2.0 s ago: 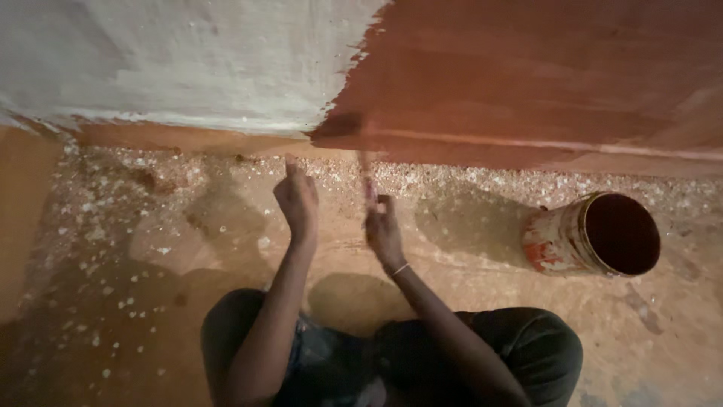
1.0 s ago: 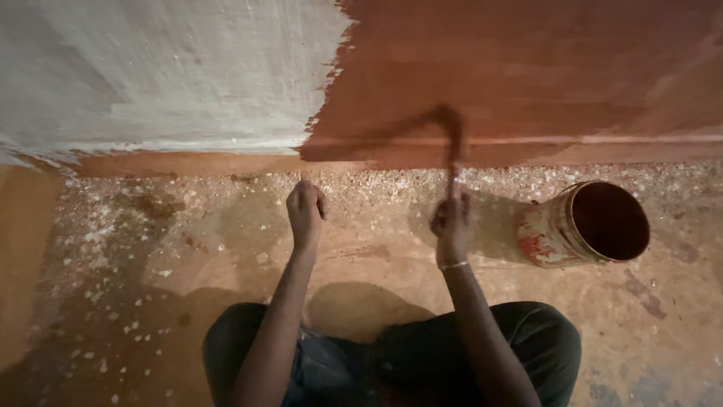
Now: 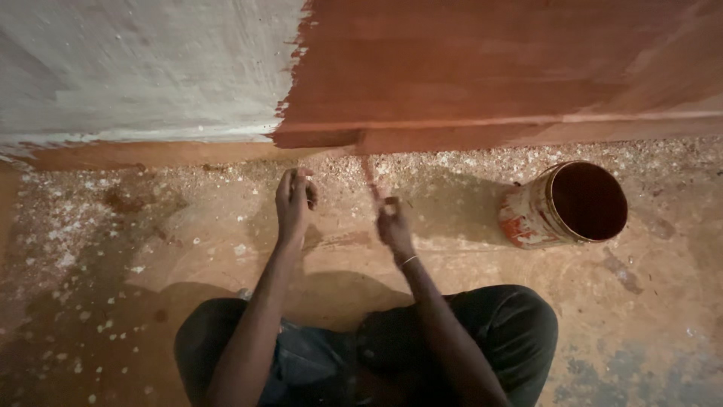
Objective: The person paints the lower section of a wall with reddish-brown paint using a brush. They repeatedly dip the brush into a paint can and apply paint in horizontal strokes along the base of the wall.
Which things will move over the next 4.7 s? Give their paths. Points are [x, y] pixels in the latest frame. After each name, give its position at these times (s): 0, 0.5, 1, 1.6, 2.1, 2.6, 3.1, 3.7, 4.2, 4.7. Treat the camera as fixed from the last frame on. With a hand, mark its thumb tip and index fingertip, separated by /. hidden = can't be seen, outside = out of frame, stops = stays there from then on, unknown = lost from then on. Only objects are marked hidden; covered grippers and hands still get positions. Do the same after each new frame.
paint brush with reddish-brown paint: [369, 172] [425, 174] [375, 176] [324, 185] [307, 191] [352, 176] [406, 182] [377, 178] [306, 189] [398, 177]
left hand: [302, 172]/[312, 175] [292, 169]/[303, 183] [268, 170]/[281, 179] [263, 171]/[278, 183] [254, 170]/[273, 181] [253, 171]/[265, 182] [244, 169]/[258, 181] [249, 170]/[265, 182] [251, 173]/[268, 185] [285, 173]/[292, 185]
right hand: [381, 205]/[383, 205] [417, 202]/[420, 204] [379, 209]/[382, 205] [340, 222]/[341, 213] [325, 219]/[326, 215] [355, 212]/[358, 208] [391, 207]/[396, 208] [371, 210]/[375, 208] [332, 220]/[334, 211] [402, 207]/[405, 204]

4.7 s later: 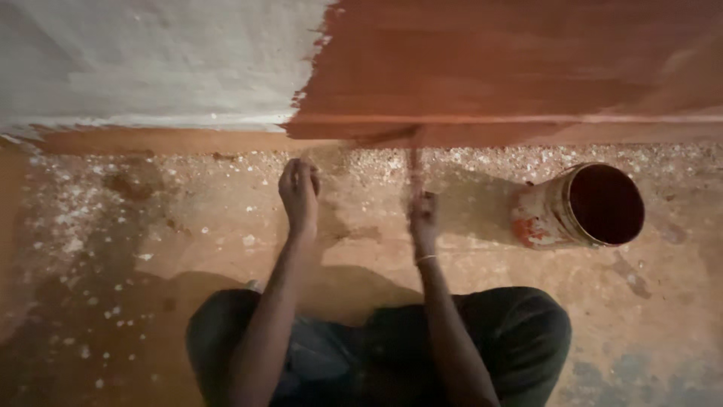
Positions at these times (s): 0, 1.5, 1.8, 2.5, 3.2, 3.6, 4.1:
paint brush with reddish-brown paint: [415, 167] [469, 168] [392, 175] [475, 191] [491, 156] [397, 164] [525, 173]
left hand: [304, 159]/[310, 171] [312, 162]/[320, 178] [314, 161]/[320, 178] [319, 165]/[323, 178] [346, 176]/[346, 184] [355, 176]/[356, 170] [356, 183]/[357, 184]
right hand: [416, 198]/[420, 195] [462, 188]/[466, 189] [395, 202]/[401, 196] [455, 205]/[466, 203] [483, 182]/[491, 178] [403, 203]/[407, 193] [500, 192]/[509, 193]

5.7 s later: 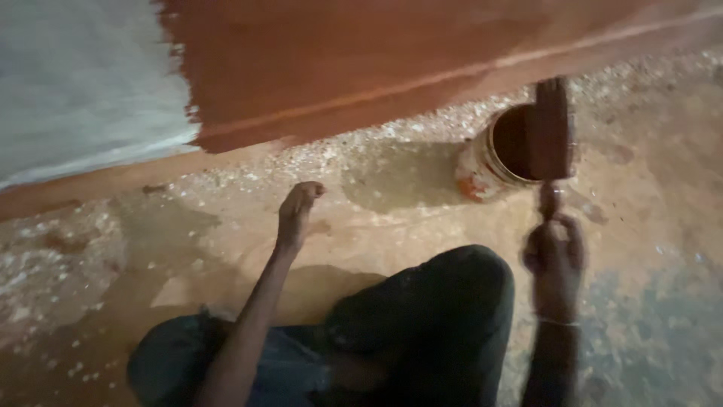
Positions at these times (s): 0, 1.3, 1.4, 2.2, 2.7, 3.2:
paint brush with reddish-brown paint: [551, 153] [566, 174] [585, 185] [604, 182] [631, 148] [412, 137]
left hand: [314, 192]/[322, 191] [482, 197]/[507, 164] [488, 202]/[508, 167] [484, 208]/[507, 170] [483, 207]/[501, 165] [303, 207]/[293, 194]
right hand: [541, 229]/[545, 227] [581, 181]/[594, 191] [618, 200]/[629, 204] [667, 196]/[649, 212] [664, 184]/[639, 195] [430, 199]/[437, 187]

